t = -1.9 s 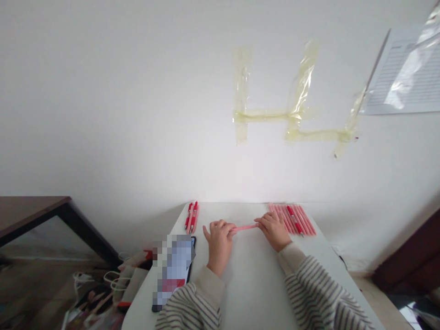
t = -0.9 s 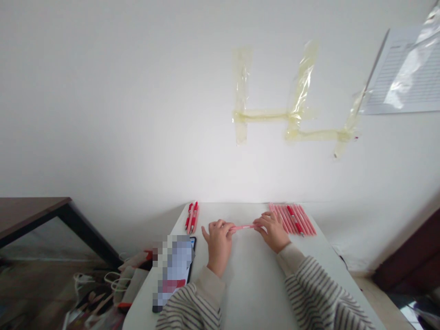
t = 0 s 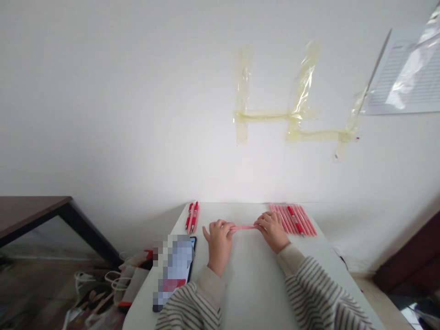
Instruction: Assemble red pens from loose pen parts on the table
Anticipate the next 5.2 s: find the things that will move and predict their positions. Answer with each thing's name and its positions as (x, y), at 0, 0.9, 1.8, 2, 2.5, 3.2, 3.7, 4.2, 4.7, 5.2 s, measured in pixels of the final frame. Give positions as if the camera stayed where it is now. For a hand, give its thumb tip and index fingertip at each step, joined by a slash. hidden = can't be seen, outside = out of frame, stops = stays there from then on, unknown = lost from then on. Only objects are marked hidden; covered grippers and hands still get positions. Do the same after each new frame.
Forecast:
pink pen front barrel: (237, 228) (237, 229) (235, 227) (234, 226) (231, 225) (223, 227) (221, 227) hidden hidden hidden
pink pen rear barrel with label: (251, 227) (251, 229) (256, 220) (257, 219) (257, 220) (257, 220) (257, 220) (255, 221) (250, 230) (249, 232)
white pen refill: hidden hidden (244, 223) (243, 221) (236, 219) (226, 220) (222, 219) (223, 218) stops
left hand: (232, 231)/(235, 228) (233, 231)/(236, 229) (231, 230)/(233, 226) (231, 230)/(232, 226) (229, 229)/(229, 228) (220, 230)/(219, 232) (220, 229)/(218, 231) (225, 230)/(222, 227) (237, 235)/(239, 235) (240, 236)/(242, 236)
right hand: (254, 226)/(254, 226) (253, 228)/(250, 225) (260, 222)/(259, 219) (262, 220)/(260, 219) (261, 221)/(259, 220) (261, 221)/(259, 220) (260, 222)/(259, 221) (258, 224)/(256, 222) (253, 231)/(250, 229) (253, 231)/(249, 229)

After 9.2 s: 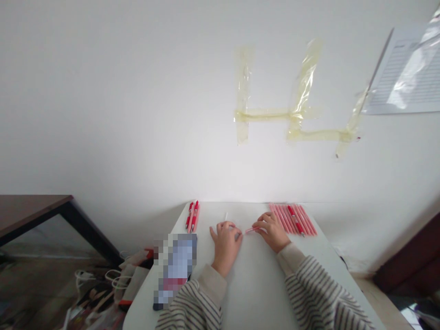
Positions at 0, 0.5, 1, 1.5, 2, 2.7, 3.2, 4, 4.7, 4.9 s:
pink pen front barrel: hidden hidden hidden hidden hidden hidden (224, 227) (225, 226) (239, 229) (241, 229)
white pen refill: (226, 216) (226, 216) (226, 216) (226, 216) (226, 216) (226, 216) (225, 218) (228, 218) (247, 225) (249, 226)
left hand: (241, 236)/(242, 236) (239, 235)/(239, 235) (239, 235)/(238, 234) (238, 234)/(238, 234) (237, 233)/(238, 233) (226, 227)/(226, 226) (220, 227)/(217, 228) (225, 227)/(225, 231) (238, 229)/(237, 230) (238, 231)/(238, 230)

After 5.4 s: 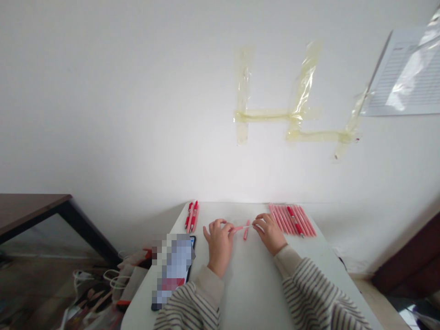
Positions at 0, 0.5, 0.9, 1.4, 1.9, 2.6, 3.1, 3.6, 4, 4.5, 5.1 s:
pink pen front barrel: (236, 228) (232, 227) (231, 226) (228, 224) (221, 227) (219, 226) (219, 226) hidden hidden hidden hidden
white pen refill: (246, 225) (246, 223) (247, 223) (247, 221) (247, 221) (246, 222) (245, 223) (243, 226) (243, 229) (236, 226) (231, 224)
left hand: (234, 231)/(235, 230) (229, 230)/(231, 228) (228, 229)/(229, 228) (225, 227)/(225, 227) (217, 228)/(216, 229) (217, 228)/(214, 229) (217, 229)/(213, 228) (231, 230)/(232, 224) (235, 232)/(237, 232) (231, 229)/(232, 229) (226, 232)/(226, 232)

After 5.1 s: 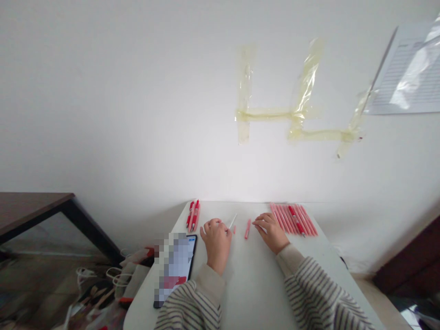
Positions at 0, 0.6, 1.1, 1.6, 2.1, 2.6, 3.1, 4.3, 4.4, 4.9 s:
pink pen front barrel: hidden hidden hidden (220, 225) (220, 226) (230, 224) (242, 229) stops
left hand: (227, 231)/(228, 231) (231, 231)/(229, 235) (230, 228)/(228, 232) (219, 229)/(218, 226) (218, 227)/(217, 227) (227, 227)/(227, 227) (239, 231)/(239, 231) (238, 231)/(240, 230) stops

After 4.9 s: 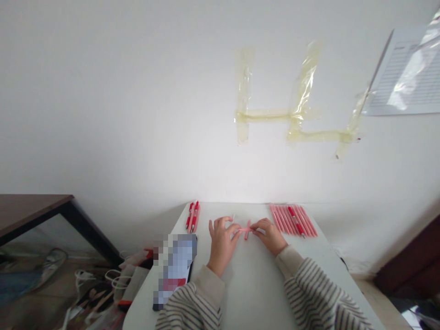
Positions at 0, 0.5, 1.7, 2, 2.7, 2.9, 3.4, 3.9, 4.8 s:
pink pen front barrel: (245, 229) (243, 228) (220, 226) (220, 226) (217, 227) (218, 224) hidden hidden hidden
left hand: (239, 232)/(241, 229) (237, 231)/(238, 229) (218, 231)/(216, 231) (216, 231)/(215, 231) (215, 232)/(214, 229) (220, 231)/(218, 226) (240, 237)/(240, 233) (244, 239)/(244, 236) (244, 237)/(245, 236)

